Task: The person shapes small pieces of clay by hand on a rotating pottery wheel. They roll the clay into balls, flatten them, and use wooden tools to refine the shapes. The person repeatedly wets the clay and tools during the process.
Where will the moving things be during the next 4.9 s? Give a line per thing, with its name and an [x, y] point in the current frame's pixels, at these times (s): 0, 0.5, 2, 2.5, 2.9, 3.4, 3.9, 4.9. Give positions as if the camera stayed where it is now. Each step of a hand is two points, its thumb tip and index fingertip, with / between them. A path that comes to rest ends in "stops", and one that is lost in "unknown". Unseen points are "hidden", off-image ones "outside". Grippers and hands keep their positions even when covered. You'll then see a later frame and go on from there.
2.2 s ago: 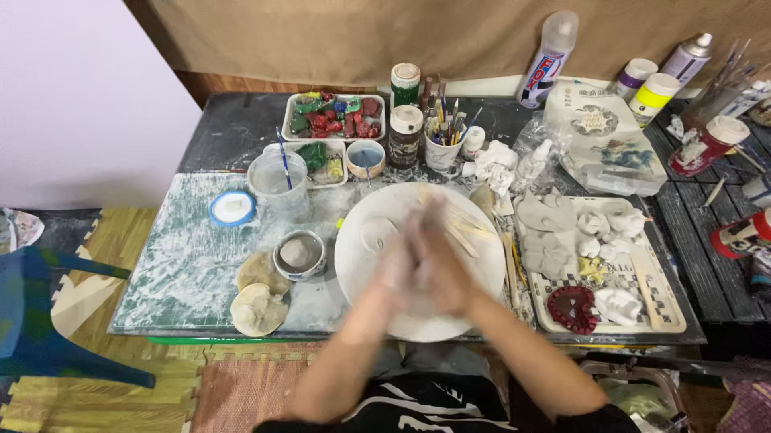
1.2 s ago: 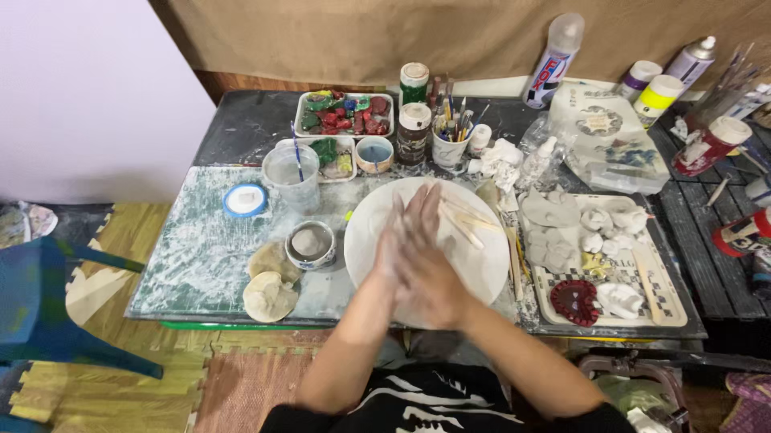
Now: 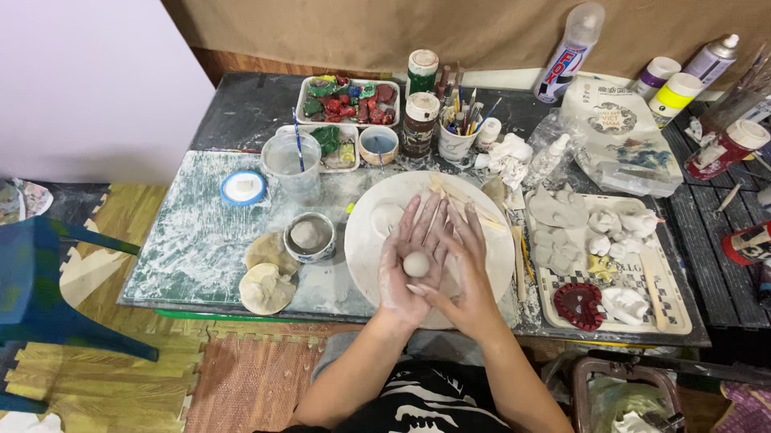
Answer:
small gray clay ball: [416, 265] [427, 257] [274, 253] [347, 254] [404, 255] [413, 255] stops
left hand: [391, 229]/[419, 195] [416, 231]/[446, 219] [255, 247]/[268, 226] [370, 232]/[402, 216] [394, 236]/[424, 222] [407, 233]/[438, 216] [406, 233]/[439, 217] [405, 230]/[435, 206]
right hand: [415, 288]/[437, 229] [431, 278]/[434, 243] [315, 266]/[303, 223] [396, 300]/[395, 268] [419, 297]/[416, 259] [428, 307]/[422, 263] [434, 306]/[428, 275] [423, 299]/[420, 259]

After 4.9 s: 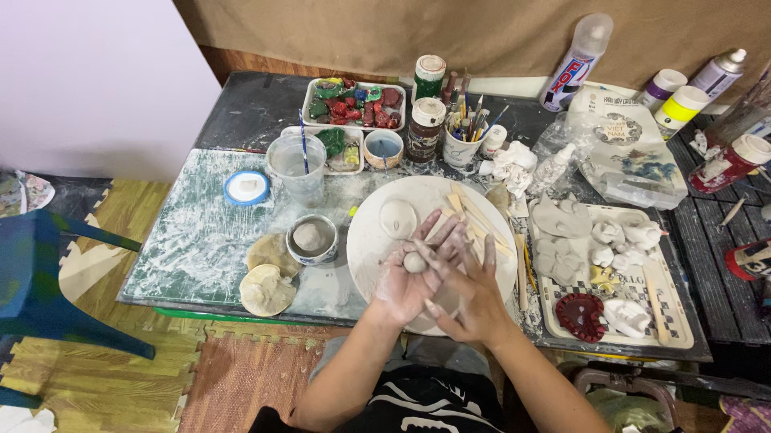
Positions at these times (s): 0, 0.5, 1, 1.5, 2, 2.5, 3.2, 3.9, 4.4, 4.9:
left hand: [409, 234]/[440, 211] [406, 234]/[439, 208] [430, 237]/[440, 199] [430, 231]/[458, 222] [416, 214]/[450, 196] [427, 212]/[462, 197] [451, 230]/[470, 224] [443, 216]/[466, 210] [454, 227]/[476, 216] [438, 225]/[466, 224]
right hand: [425, 304]/[424, 264] [429, 317]/[429, 274] [439, 252]/[445, 209] [433, 244]/[433, 194] [423, 263]/[424, 222] [418, 291]/[436, 218] [425, 281]/[421, 222] [415, 277]/[426, 215] [448, 254]/[446, 202] [441, 282]/[451, 216]

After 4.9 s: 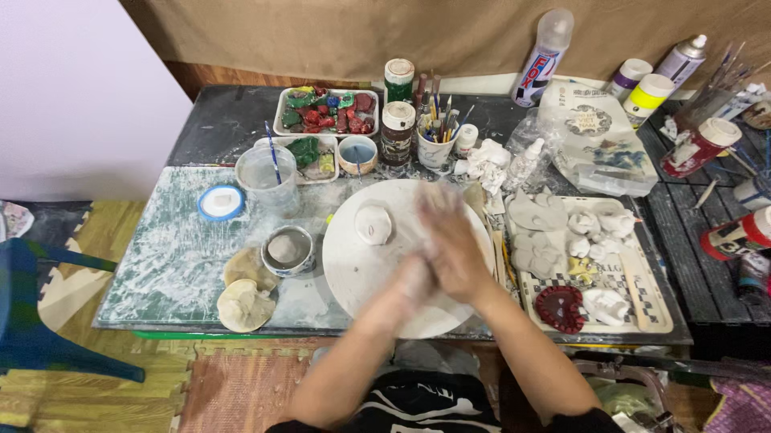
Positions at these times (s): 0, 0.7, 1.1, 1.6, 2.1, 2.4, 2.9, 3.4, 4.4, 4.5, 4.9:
left hand: [409, 223]/[439, 220] [419, 217]/[447, 201] [432, 229]/[454, 215] [417, 200]/[454, 198] [427, 224]/[456, 213] [422, 215]/[458, 205] [421, 222]/[458, 224] [399, 214]/[434, 204] [419, 230]/[444, 226] [404, 221]/[432, 213] [390, 218]/[416, 211]
right hand: [408, 282]/[412, 216] [390, 290]/[384, 238] [406, 275]/[405, 195] [400, 263]/[390, 213] [413, 307]/[416, 219] [386, 285]/[380, 241] [386, 302]/[371, 251] [398, 265]/[380, 226] [407, 256]/[407, 209] [386, 285]/[383, 236] [392, 255]/[388, 208]

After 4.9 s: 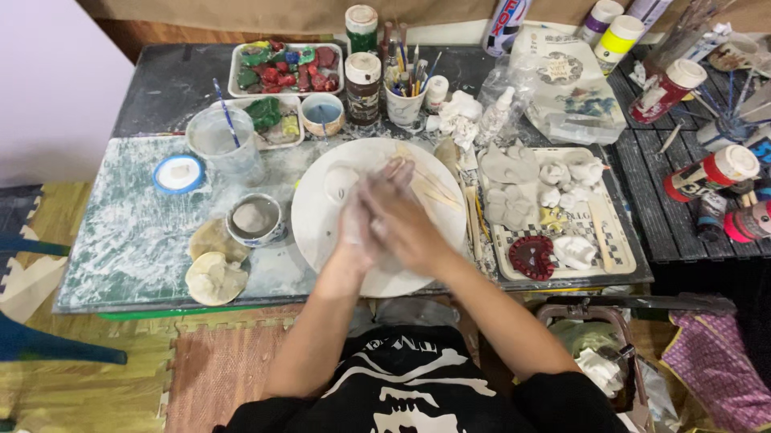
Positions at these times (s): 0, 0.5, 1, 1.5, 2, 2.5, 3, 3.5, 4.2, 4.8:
small gray clay ball: hidden hidden [387, 219] [387, 221] [378, 236] [412, 199] [359, 172] [343, 177] [354, 210] [354, 210]
flat pale clay disc: [341, 184] [341, 184] [341, 184] [341, 184] [341, 184] [341, 184] [330, 179] [307, 175] [283, 207] [283, 207]
left hand: [369, 189]/[397, 181] [384, 186]/[411, 177] [331, 188]/[362, 152] [408, 252]/[405, 199] [392, 252]/[397, 216] [352, 228]/[331, 165] [356, 202]/[343, 156] [333, 188]/[331, 156] [326, 247]/[324, 226] [351, 252]/[350, 219]
right hand: [370, 226]/[364, 177] [389, 193]/[394, 144] [397, 222]/[409, 172] [437, 204]/[398, 206] [414, 242]/[404, 218] [441, 225]/[450, 188] [397, 200]/[397, 173] [382, 201]/[376, 178] [413, 217]/[413, 188] [407, 234]/[406, 216]

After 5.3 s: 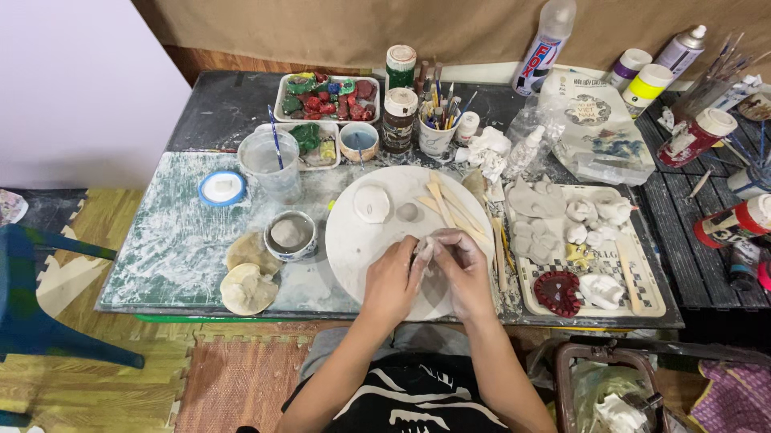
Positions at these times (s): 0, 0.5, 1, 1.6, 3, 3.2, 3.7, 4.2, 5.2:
larger gray clay lump: [286, 232] [286, 232] [286, 232] [286, 232] [286, 232] [286, 232] [286, 232] [289, 230] [257, 218]
small gray clay scrap: [425, 245] [432, 249] [432, 249] [431, 241] [415, 235] [414, 234] [326, 224] [302, 216] hidden
left hand: [428, 252]/[418, 250] [429, 260]/[423, 253] [429, 250]/[425, 258] [426, 250]/[416, 244] [415, 241]/[408, 239] [409, 241]/[401, 236] [281, 247]/[272, 220] [281, 247]/[273, 220] [250, 231]/[232, 200]
right hand: [436, 249]/[438, 244] [439, 247]/[428, 258] [439, 245]/[426, 256] [440, 230]/[430, 255] [422, 229]/[407, 241] [421, 231]/[409, 231] [324, 235]/[330, 218] [307, 225]/[305, 207] [315, 235]/[312, 207]

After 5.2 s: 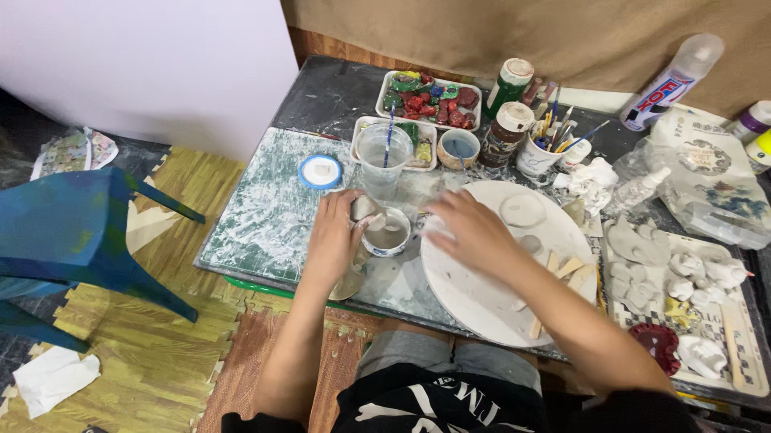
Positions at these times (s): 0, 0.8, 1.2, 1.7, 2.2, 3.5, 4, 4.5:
larger gray clay lump: [367, 212] [428, 220] [443, 236] [450, 241] [448, 241] [469, 265] [467, 249] [474, 252]
flat pale clay disc: [522, 209] [522, 209] [522, 209] [464, 211] [481, 203] stops
left hand: [365, 224]/[358, 192] [431, 232]/[422, 202] [447, 250]/[444, 217] [458, 257]/[453, 224] [459, 257]/[446, 217] [460, 281]/[453, 238] [384, 234]/[385, 218] [396, 233]/[388, 226]
right hand: [428, 241]/[427, 212] [503, 345]/[505, 295] [502, 266]/[503, 227] [465, 232]/[466, 189] [566, 219]/[564, 191] [465, 282]/[479, 244] [462, 270]/[464, 231] [469, 274]/[469, 235]

